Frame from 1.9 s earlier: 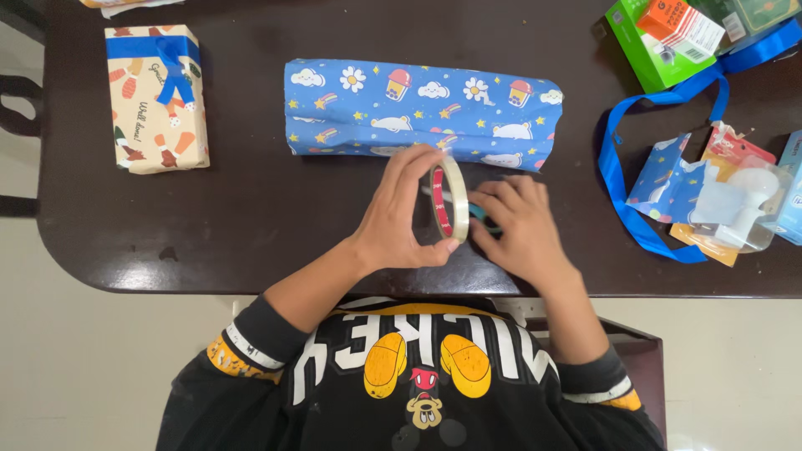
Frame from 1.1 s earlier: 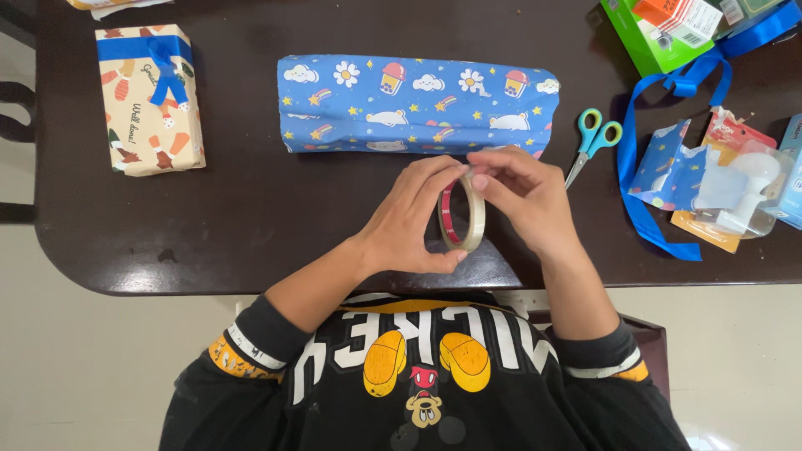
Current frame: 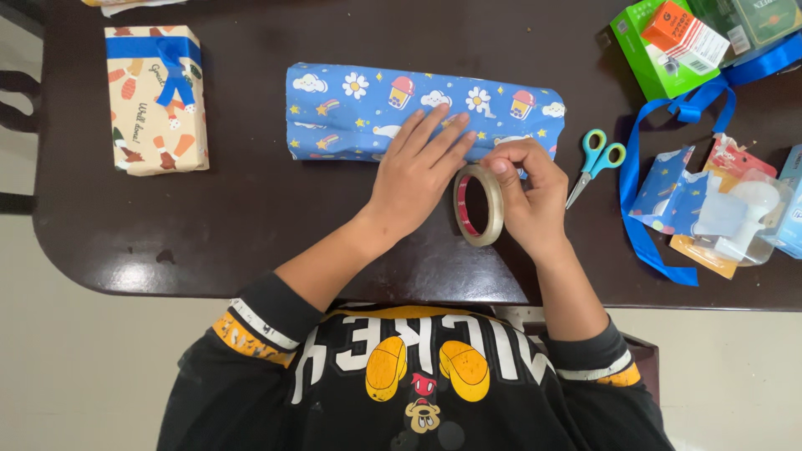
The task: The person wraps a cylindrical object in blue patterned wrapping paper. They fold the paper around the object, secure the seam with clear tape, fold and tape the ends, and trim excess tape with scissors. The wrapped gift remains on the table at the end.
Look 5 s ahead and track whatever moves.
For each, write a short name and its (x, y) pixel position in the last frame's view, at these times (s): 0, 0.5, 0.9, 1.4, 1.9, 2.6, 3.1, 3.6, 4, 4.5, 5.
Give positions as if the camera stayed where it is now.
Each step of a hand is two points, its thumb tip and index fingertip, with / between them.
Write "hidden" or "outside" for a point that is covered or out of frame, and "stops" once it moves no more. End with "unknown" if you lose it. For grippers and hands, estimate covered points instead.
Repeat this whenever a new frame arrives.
package in blue patterned wrapping paper: (424, 115) (426, 122) (429, 119) (429, 125) (428, 125) (426, 126) (430, 119) (426, 125) (429, 146) (426, 145) (418, 122)
roll of clear tape: (479, 205) (490, 195) (494, 194) (480, 206) (479, 208) (476, 207) (476, 204) (491, 194) (502, 205) (487, 209) (474, 211)
left hand: (460, 160)/(473, 132) (465, 171)/(463, 153) (459, 228)/(491, 205) (450, 245)/(472, 229) (450, 249)/(472, 234) (447, 245)/(467, 230) (445, 202)/(466, 165) (451, 167)/(458, 85) (464, 171)/(451, 104) (461, 164)/(452, 100) (440, 167)/(468, 91)
right hand: (492, 157)/(493, 159) (485, 134)/(489, 133) (485, 132)/(490, 130) (480, 124)/(488, 120) (483, 121)/(487, 112) (536, 124)/(537, 133) (485, 193)/(495, 175) (493, 191)/(506, 160) (497, 190)/(500, 169) (485, 197)/(483, 164) (457, 213)/(473, 163)

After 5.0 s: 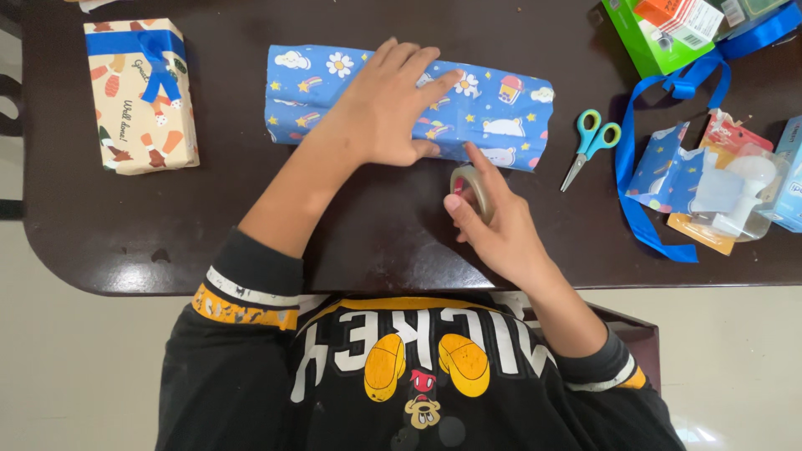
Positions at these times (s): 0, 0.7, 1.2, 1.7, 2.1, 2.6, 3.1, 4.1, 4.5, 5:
roll of clear tape: (470, 198) (454, 203) (447, 203) (432, 207) (435, 212) (442, 217) (444, 216) (444, 220) (438, 225) (452, 205)
teal-handled scissors: (588, 145) (588, 145) (581, 142) (586, 146) (510, 153) (510, 176) (512, 186) (508, 183) (551, 185) (585, 136)
left hand: (434, 152)/(462, 70) (460, 168)/(448, 166) (449, 180)/(451, 169) (438, 164)/(450, 177) (445, 177)/(448, 181) (463, 197)/(451, 170) (465, 199)/(454, 184) (462, 201)/(454, 188) (460, 205)/(454, 195) (461, 198)/(453, 138)
right hand: (452, 200)/(468, 147) (482, 224)/(477, 189) (595, 162)/(584, 126) (583, 172)/(593, 147) (490, 189)/(485, 152) (531, 204)/(507, 177) (531, 199)/(507, 196) (526, 191)/(503, 192) (569, 195)/(543, 172) (522, 182)/(555, 137)

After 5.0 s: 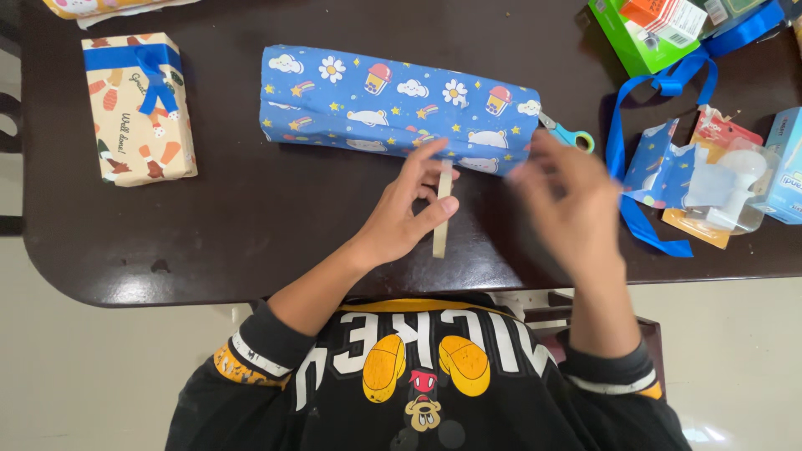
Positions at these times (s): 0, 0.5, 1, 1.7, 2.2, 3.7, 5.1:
package in blue patterned wrapping paper: (400, 109) (400, 109) (393, 107) (389, 105) (380, 110) (386, 100) (421, 79)
roll of clear tape: (442, 209) (536, 183) (582, 165) (594, 169) stops
left hand: (452, 202)/(442, 143) (454, 183)/(455, 139) (439, 157)/(458, 118) (442, 160)/(448, 96) (487, 179)/(469, 147) (497, 194)/(529, 163) (398, 138)/(348, 41)
right hand: (512, 184)/(543, 139) (491, 226)/(592, 125) (530, 180)/(637, 117) (450, 143)/(487, 91) (545, 97)/(538, 74) (519, 112)/(520, 92) (438, 155)/(448, 124)

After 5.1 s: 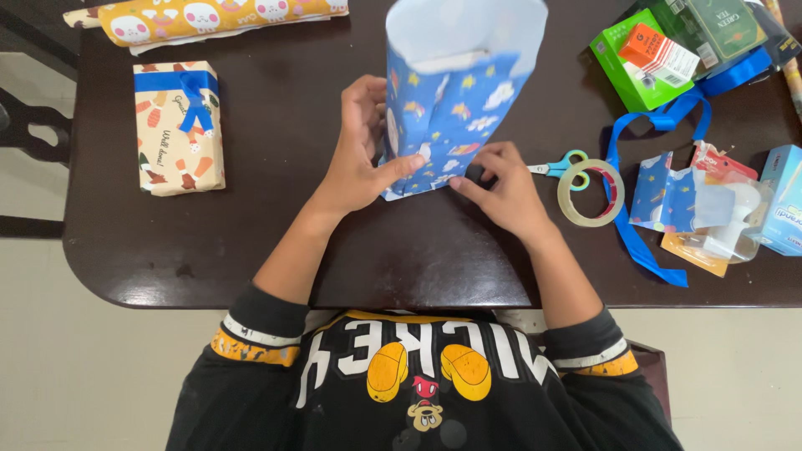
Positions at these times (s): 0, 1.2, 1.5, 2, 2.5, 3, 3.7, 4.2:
package in blue patterned wrapping paper: (445, 113) (474, 144) (476, 110) (470, 116) (472, 114) (468, 117) (460, 116) (473, 117)
left hand: (423, 161)/(385, 77) (455, 192)/(464, 204) (458, 181)/(489, 139) (487, 177)/(486, 130) (493, 170)/(469, 101) (502, 170)/(478, 98) (496, 162)/(472, 94) (504, 172)/(473, 96)
right hand: (456, 183)/(466, 156) (500, 160)/(530, 140) (522, 118)/(617, 27) (500, 123)/(572, 50) (507, 113)/(545, 56) (504, 88)/(508, 70) (489, 87)/(492, 15) (518, 82)/(545, 29)

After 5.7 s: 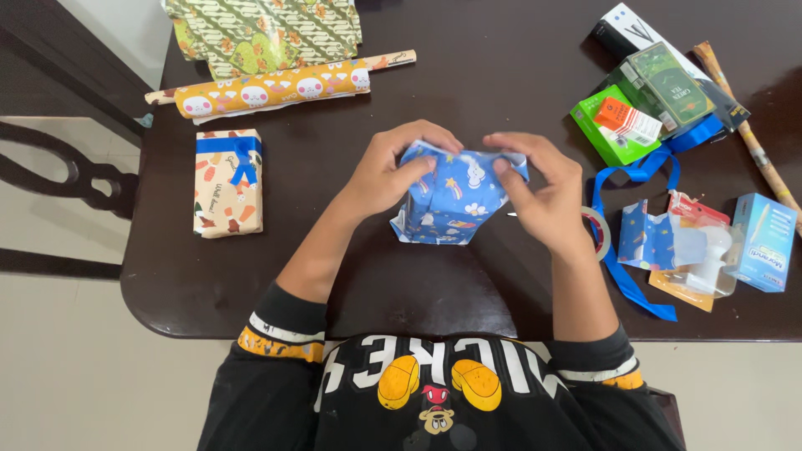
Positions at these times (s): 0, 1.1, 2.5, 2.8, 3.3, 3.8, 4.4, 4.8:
package in blue patterned wrapping paper: (456, 189) (444, 188) (454, 190) (454, 188) (442, 184) (440, 183) (446, 183) (451, 188)
left hand: (428, 165)/(450, 151) (440, 184)/(414, 123) (409, 178)/(399, 129) (402, 165)/(389, 121) (471, 235)/(455, 167) (453, 207)/(455, 168) (461, 209)/(479, 170) (451, 216)/(490, 172)
right hand: (501, 164)/(497, 140) (477, 185)/(462, 171) (456, 222)/(434, 193) (452, 221)/(433, 191) (467, 228)/(459, 210) (489, 213)/(482, 181) (527, 188)/(502, 169) (535, 187)/(546, 167)

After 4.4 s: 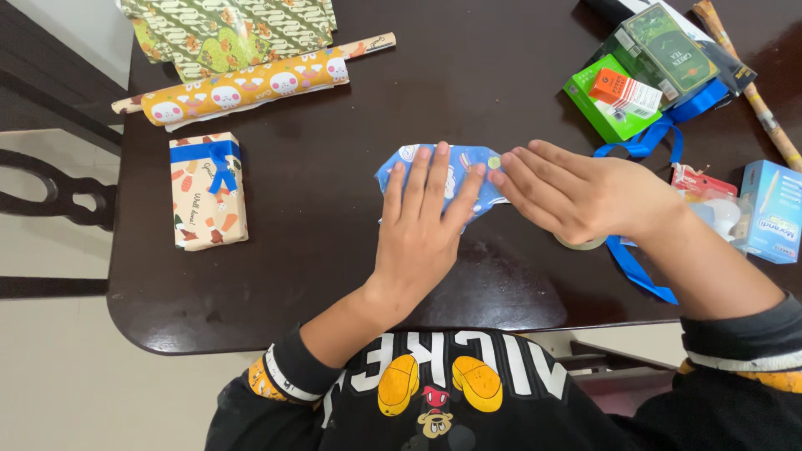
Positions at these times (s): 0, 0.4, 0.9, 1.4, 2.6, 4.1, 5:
package in blue patterned wrapping paper: (442, 182) (448, 186) (453, 192) (450, 185) (476, 169) stops
left hand: (460, 207)/(476, 166) (450, 214)/(489, 166) (460, 219)/(487, 167) (468, 215)/(456, 166) (486, 228)/(496, 201) (500, 215)/(501, 213) (502, 236)/(512, 202)
right hand: (530, 182)/(501, 164) (539, 179)/(549, 157) (517, 185)/(543, 168) (475, 220)/(473, 176) (498, 225)/(514, 214) (509, 216)/(522, 208) (514, 206)/(529, 204)

